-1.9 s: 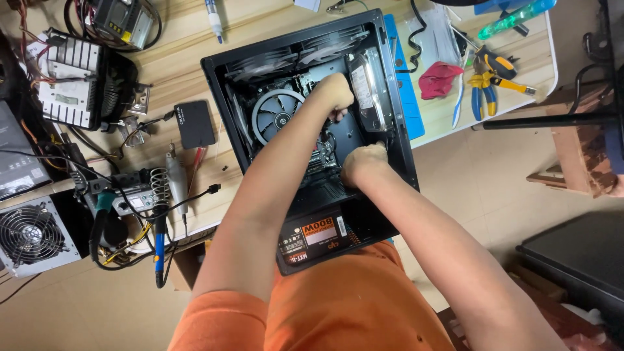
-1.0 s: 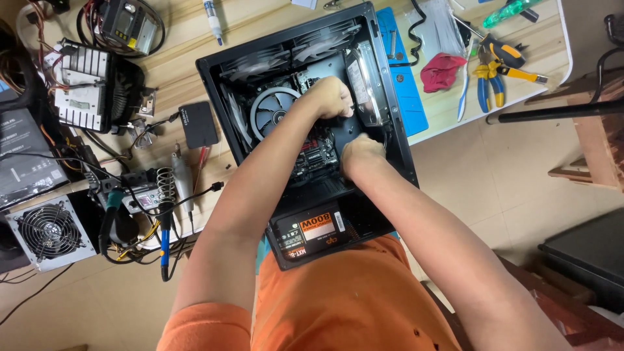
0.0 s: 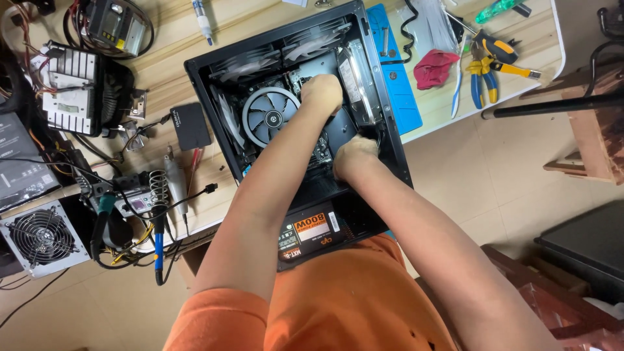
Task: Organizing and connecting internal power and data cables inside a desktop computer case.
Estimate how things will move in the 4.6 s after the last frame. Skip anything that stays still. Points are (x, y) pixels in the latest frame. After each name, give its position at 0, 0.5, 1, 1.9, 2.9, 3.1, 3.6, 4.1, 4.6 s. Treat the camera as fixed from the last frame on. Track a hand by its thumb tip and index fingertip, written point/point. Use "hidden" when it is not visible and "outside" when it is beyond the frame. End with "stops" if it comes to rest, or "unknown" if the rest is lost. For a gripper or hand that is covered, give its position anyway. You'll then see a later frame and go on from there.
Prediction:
black internal cable bundle: (347, 111) (346, 110) (342, 108) (347, 114) (366, 141) (360, 130) (356, 125) (351, 117) (350, 115)
left hand: (335, 112)/(331, 101) (343, 112)/(332, 102) (317, 92)/(327, 99) (331, 112)/(334, 118) (359, 141)/(358, 132) (374, 163)/(373, 160) (383, 153)/(384, 158) (390, 133)/(383, 139) (388, 133)/(382, 135)
right hand: (341, 160)/(350, 152) (343, 160)/(348, 154) (342, 166)/(338, 159) (350, 164)/(352, 164) (406, 156)/(405, 143) (407, 155)/(403, 144) (409, 155)/(402, 145) (395, 96)/(383, 77) (353, 71)/(339, 48)

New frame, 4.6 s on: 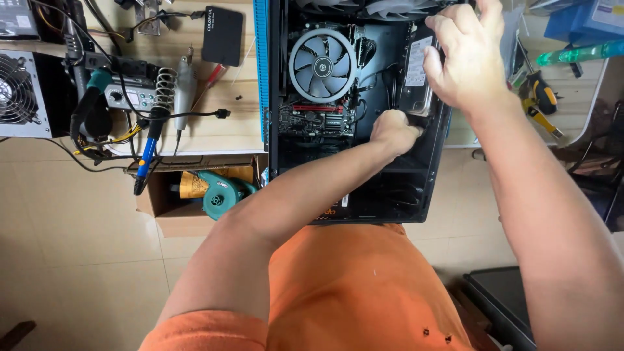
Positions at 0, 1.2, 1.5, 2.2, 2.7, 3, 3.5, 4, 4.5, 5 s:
black internal cable bundle: (392, 98) (396, 103) (398, 103) (396, 102) (396, 103) (398, 105) (398, 103) (398, 104) (397, 102) (402, 115)
left hand: (423, 131)/(413, 131) (407, 159)/(402, 150) (412, 156)/(400, 152) (417, 153)/(414, 143) (414, 153)/(412, 144) (425, 142)/(419, 150) (415, 159)/(413, 139) (420, 155)/(408, 134) (401, 148)/(410, 135) (341, 152)/(347, 148)
right hand: (430, 51)/(430, 19) (436, 46)/(428, 24) (435, 46)/(427, 25) (433, 44)/(428, 28) (433, 43)/(428, 28) (432, 47)/(426, 31) (432, 45)/(428, 30) (432, 45)/(427, 31) (435, 45)/(428, 26) (499, 44)/(494, 25)

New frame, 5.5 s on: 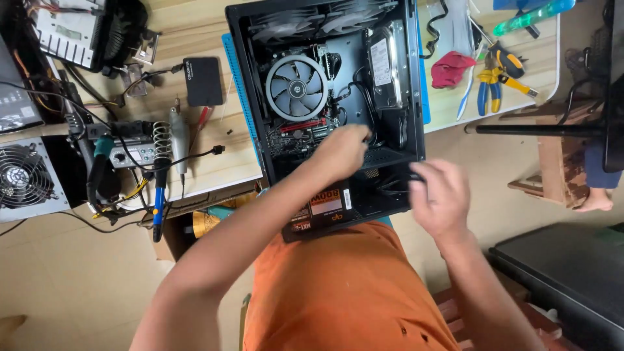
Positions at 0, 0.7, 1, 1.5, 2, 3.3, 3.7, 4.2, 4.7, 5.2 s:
black internal cable bundle: (369, 113) (362, 95) (361, 97) (365, 94) (361, 94) (360, 96) (356, 93) (361, 99) (358, 101) (354, 91)
left hand: (364, 146)/(365, 144) (354, 127)/(365, 96) (355, 133)/(358, 111) (354, 86)/(351, 89) (358, 103)/(357, 100) (359, 107)/(343, 106) (350, 97)/(340, 99) (359, 89)/(355, 87) (357, 94)/(349, 84) (342, 63)/(348, 70)
right hand: (415, 179)/(413, 163) (367, 152)/(374, 152) (357, 146)/(366, 142) (360, 149)/(362, 145) (365, 148)/(356, 151) (362, 147)/(355, 147) (357, 149)/(356, 148) (362, 148)/(356, 150) (360, 148)/(353, 152) (346, 140)/(346, 130)

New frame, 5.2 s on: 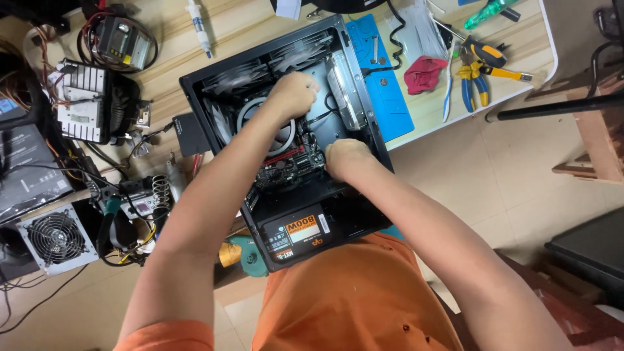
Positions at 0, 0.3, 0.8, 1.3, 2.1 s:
left hand: (310, 91)/(319, 96) (310, 101)/(324, 81) (287, 96)/(296, 73) (389, 270)/(394, 261) (404, 251)/(403, 235)
right hand: (331, 160)/(331, 149) (333, 170)/(325, 163) (438, 247)/(432, 240) (448, 252)/(444, 251) (449, 214)/(441, 212)

